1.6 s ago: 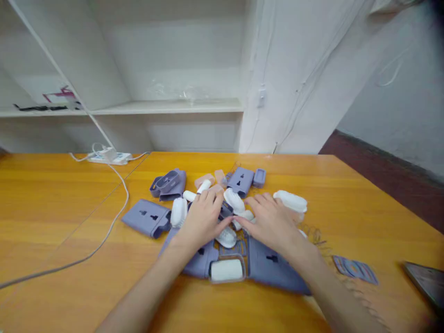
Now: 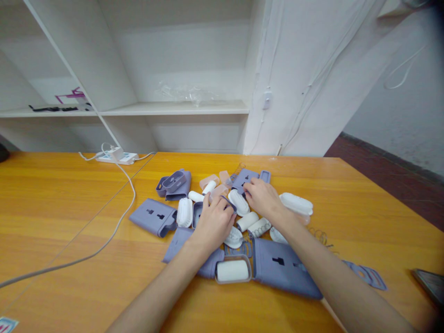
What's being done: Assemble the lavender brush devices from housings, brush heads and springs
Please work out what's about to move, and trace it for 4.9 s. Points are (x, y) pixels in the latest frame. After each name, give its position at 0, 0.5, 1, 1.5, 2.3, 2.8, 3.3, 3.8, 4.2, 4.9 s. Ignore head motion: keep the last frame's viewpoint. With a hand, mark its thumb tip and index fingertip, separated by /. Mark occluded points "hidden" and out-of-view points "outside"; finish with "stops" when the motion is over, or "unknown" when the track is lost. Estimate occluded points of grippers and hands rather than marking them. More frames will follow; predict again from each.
lavender brush housing: (244, 179) (245, 177) (249, 173) (233, 186) (227, 183) (217, 179) (225, 179) (228, 187) (229, 186) (234, 191)
white roller: (259, 228) (259, 228) (259, 228) (259, 228) (259, 228) (257, 224) (271, 193) (260, 202) (257, 200) (261, 200)
left hand: (235, 214)/(232, 217) (234, 215)/(232, 217) (241, 209)/(236, 192) (232, 199)/(225, 173) (237, 193)/(216, 170) (230, 182)/(208, 169) (227, 167)/(226, 168) (225, 174)/(226, 176) (228, 183)/(229, 179) (233, 191)/(230, 184)
right hand: (248, 191)/(247, 192) (250, 187)/(242, 181) (265, 174)/(265, 158) (264, 194)/(255, 190) (250, 220)/(253, 202) (249, 223)/(249, 203) (270, 179)/(259, 182) (249, 200)/(250, 180) (252, 204)/(258, 179) (258, 196)/(258, 185)

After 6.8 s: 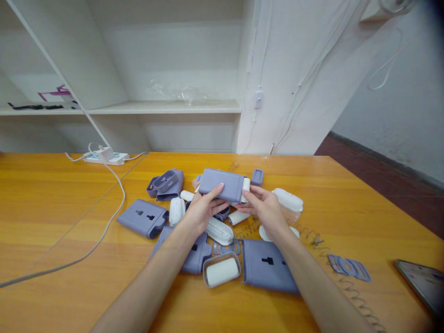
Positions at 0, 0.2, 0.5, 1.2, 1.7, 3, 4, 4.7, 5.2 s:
white roller: (246, 190) (246, 188) (245, 188) (244, 190) (243, 190) (258, 185) (256, 190) stops
left hand: (224, 185)/(218, 180) (223, 185)/(219, 181) (223, 186)/(218, 181) (221, 184)/(218, 186) (219, 177)/(221, 183) (226, 185)/(220, 175) (225, 186)/(214, 177) (221, 185)/(214, 182) (222, 185)/(216, 180)
right hand: (242, 190)/(240, 186) (244, 188)/(242, 186) (242, 188)/(243, 186) (243, 185)/(247, 174) (243, 195)/(239, 174) (250, 184)/(255, 171) (262, 181)/(254, 175) (255, 179)/(250, 174) (257, 181)/(252, 173)

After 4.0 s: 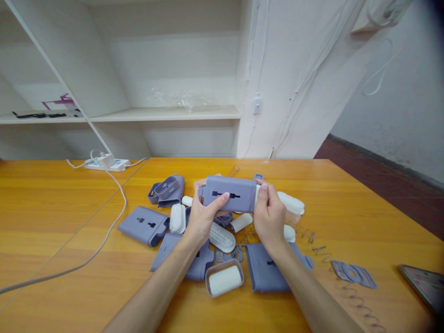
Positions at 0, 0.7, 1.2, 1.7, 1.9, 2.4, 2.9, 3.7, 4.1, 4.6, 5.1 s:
lavender brush housing: (230, 194) (228, 194) (229, 195) (228, 196) (221, 190) (218, 190) (213, 189) (212, 189) (213, 189) (216, 191) (222, 193)
white roller: (257, 196) (257, 195) (257, 196) (256, 197) (246, 187) (242, 186) (235, 183) (235, 183) (236, 183) (240, 187) (246, 192)
clear plastic cap: (292, 218) (292, 218) (292, 218) (292, 218) (292, 218) (292, 218) (292, 218) (292, 218) (278, 213) (259, 191) (246, 193)
left hand: (227, 193)/(215, 183) (222, 192)/(216, 189) (223, 192)/(217, 187) (222, 191)/(216, 185) (216, 188)/(215, 185) (211, 186)/(210, 185) (207, 187)/(201, 186) (207, 187)/(201, 186) (208, 187)/(201, 186) (211, 188)/(205, 187) (217, 191)/(213, 185)
right hand: (262, 187)/(255, 181) (255, 185)/(250, 180) (258, 187)/(253, 179) (257, 184)/(251, 180) (264, 184)/(261, 182) (256, 189)/(253, 189) (249, 192)/(244, 188) (267, 176)/(262, 175) (276, 205)/(275, 200) (264, 175)/(256, 177) (248, 180)/(245, 180)

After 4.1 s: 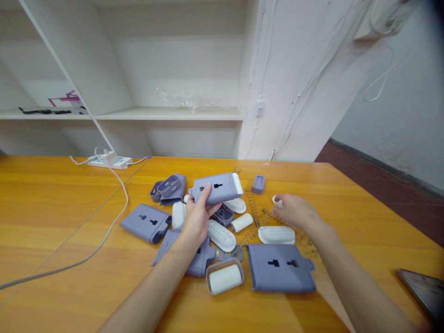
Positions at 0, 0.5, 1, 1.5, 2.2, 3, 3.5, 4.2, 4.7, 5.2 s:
lavender brush housing: (215, 189) (219, 190) (224, 193) (225, 193) (226, 193) (235, 178) (216, 178) (220, 186) (222, 190) (229, 194)
white roller: (238, 183) (242, 187) (248, 192) (251, 193) (253, 190) (229, 202) (214, 197) (222, 206) (223, 211) (225, 213)
clear plastic cap: (280, 214) (263, 190) (251, 191) (252, 192) (252, 190) (229, 203) (213, 198) (218, 207) (220, 211) (224, 215)
white oval brush head: (277, 201) (277, 201) (277, 201) (277, 201) (277, 201) (277, 201) (277, 201) (282, 197) (281, 196) (280, 191)
left hand: (210, 186)/(204, 186) (213, 187)/(208, 186) (220, 190)/(215, 184) (220, 190)/(214, 184) (223, 192)/(216, 184) (228, 195)/(223, 184) (211, 187)/(213, 182) (220, 196)/(214, 188) (223, 200)/(215, 190) (226, 201)/(223, 193)
right hand: (276, 207)/(275, 202) (266, 176)/(258, 178) (250, 180)/(247, 181) (249, 179)/(244, 179) (247, 182)/(246, 182) (233, 192)/(237, 179) (259, 184)/(258, 182) (282, 204)/(283, 193) (281, 200)/(282, 191) (277, 184)/(270, 184)

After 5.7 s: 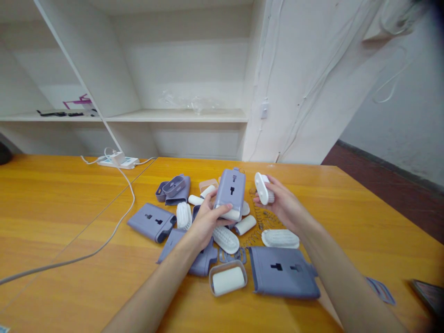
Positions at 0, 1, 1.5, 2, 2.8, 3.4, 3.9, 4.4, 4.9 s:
white roller: (230, 214) hidden hidden hidden hidden hidden hidden (224, 209) (210, 201)
clear plastic cap: (230, 216) (219, 210) (225, 212) (226, 214) (231, 217) (229, 215) (228, 213) (224, 211) (210, 203)
white oval brush head: (263, 189) (252, 189) (254, 192) (253, 193) (254, 194) (251, 193) (253, 193) (245, 188) (219, 178)
left hand: (232, 204)/(224, 191) (233, 204)/(224, 188) (243, 213)/(230, 189) (242, 214)/(229, 189) (245, 222)/(233, 188) (243, 219)/(232, 187) (240, 215)/(229, 187) (231, 199)/(226, 189) (209, 190)/(216, 189)
right hand: (265, 183)/(262, 176) (251, 186)/(249, 177) (249, 188)/(249, 182) (250, 189)/(252, 186) (250, 190)/(251, 181) (247, 192)/(250, 184) (254, 186)/(253, 178) (267, 184)/(263, 184) (270, 188)/(266, 189)

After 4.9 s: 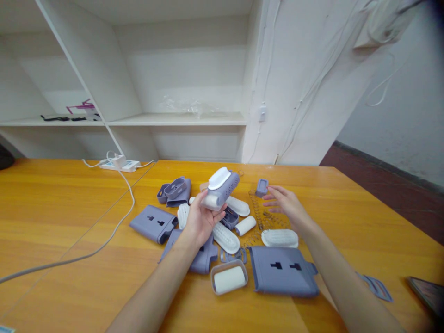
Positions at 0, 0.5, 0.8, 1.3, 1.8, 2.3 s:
lavender brush housing: (224, 189) (218, 189) (210, 190) (202, 192) (217, 194) (213, 217)
white roller: (210, 202) (219, 208) (209, 205) (201, 207) (204, 205) (190, 222)
clear plastic cap: (210, 203) (219, 210) (209, 207) (201, 209) (204, 207) (189, 224)
white oval brush head: (219, 178) (225, 182) (216, 183) (208, 184) (216, 181) (217, 204)
left hand: (210, 191)/(216, 190) (221, 195)/(212, 189) (209, 190)/(204, 189) (200, 193)/(194, 188) (205, 189)/(205, 188) (198, 200)/(202, 201)
right hand: (268, 188)/(265, 190) (277, 217)/(265, 209) (281, 219)/(270, 213) (275, 207)/(268, 200) (275, 201)/(267, 193) (266, 201)/(259, 191)

